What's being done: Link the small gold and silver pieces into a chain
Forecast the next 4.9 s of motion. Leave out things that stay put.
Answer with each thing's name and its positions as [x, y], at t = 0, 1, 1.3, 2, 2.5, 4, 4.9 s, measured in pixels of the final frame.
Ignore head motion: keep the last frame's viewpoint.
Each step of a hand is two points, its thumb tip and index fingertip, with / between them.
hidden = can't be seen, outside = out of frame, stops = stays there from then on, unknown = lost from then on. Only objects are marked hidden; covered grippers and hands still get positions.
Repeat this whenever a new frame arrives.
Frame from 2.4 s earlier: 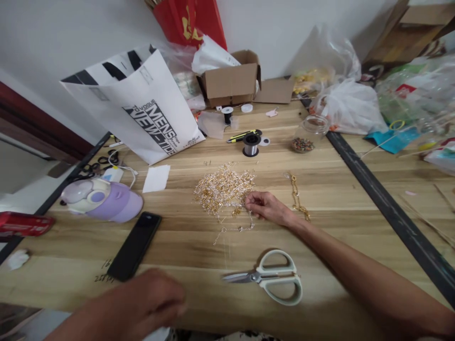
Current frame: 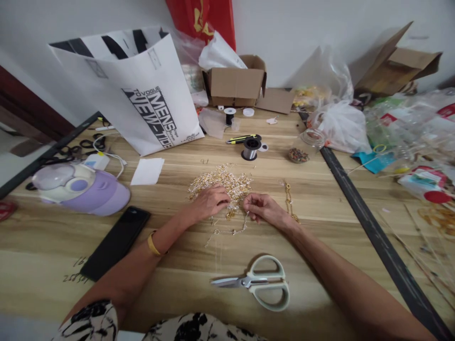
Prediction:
left hand: [229, 204]/[228, 205] [224, 197]/[227, 196] [226, 199]/[224, 196] [227, 196]/[223, 198] [224, 207]/[225, 205] [228, 198]/[229, 200] [230, 199]/[231, 196]

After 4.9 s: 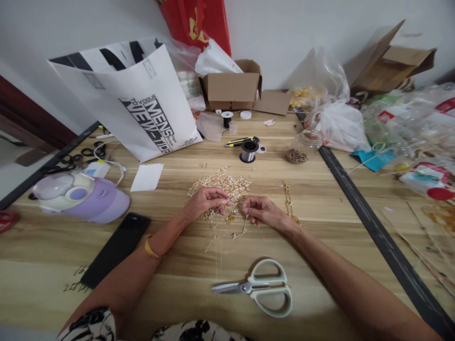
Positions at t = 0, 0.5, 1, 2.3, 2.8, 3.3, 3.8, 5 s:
left hand: [228, 202]/[229, 199] [227, 201]/[229, 199] [230, 208]/[233, 202] [236, 209]/[238, 212] [234, 209]/[236, 212] [234, 207]/[233, 215] [235, 205]/[237, 207] [234, 200]/[232, 200]

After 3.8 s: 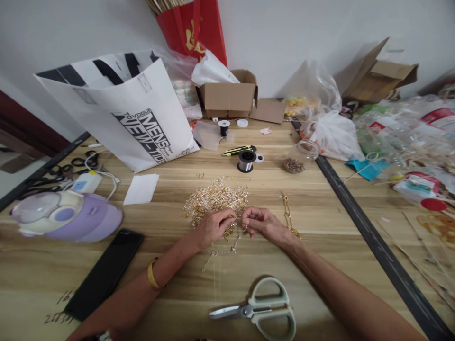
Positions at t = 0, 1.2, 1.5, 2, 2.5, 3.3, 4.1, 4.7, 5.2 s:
left hand: [233, 220]/[236, 221] [233, 216]/[231, 215] [231, 213]/[232, 211] [231, 215]/[230, 211] [229, 211]/[227, 212] [232, 213]/[230, 213] [231, 218]/[233, 214] [235, 217]/[240, 208] [238, 222]/[250, 211]

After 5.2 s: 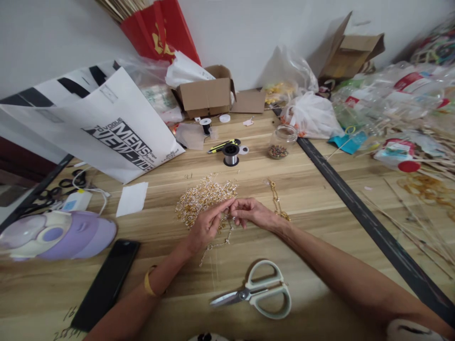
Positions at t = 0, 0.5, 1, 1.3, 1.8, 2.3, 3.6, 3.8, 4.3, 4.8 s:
left hand: [224, 214]/[235, 202] [226, 217]/[234, 212] [225, 217]/[229, 221] [224, 215]/[225, 218] [222, 212]/[223, 214] [222, 213]/[223, 214] [223, 215]/[223, 220] stops

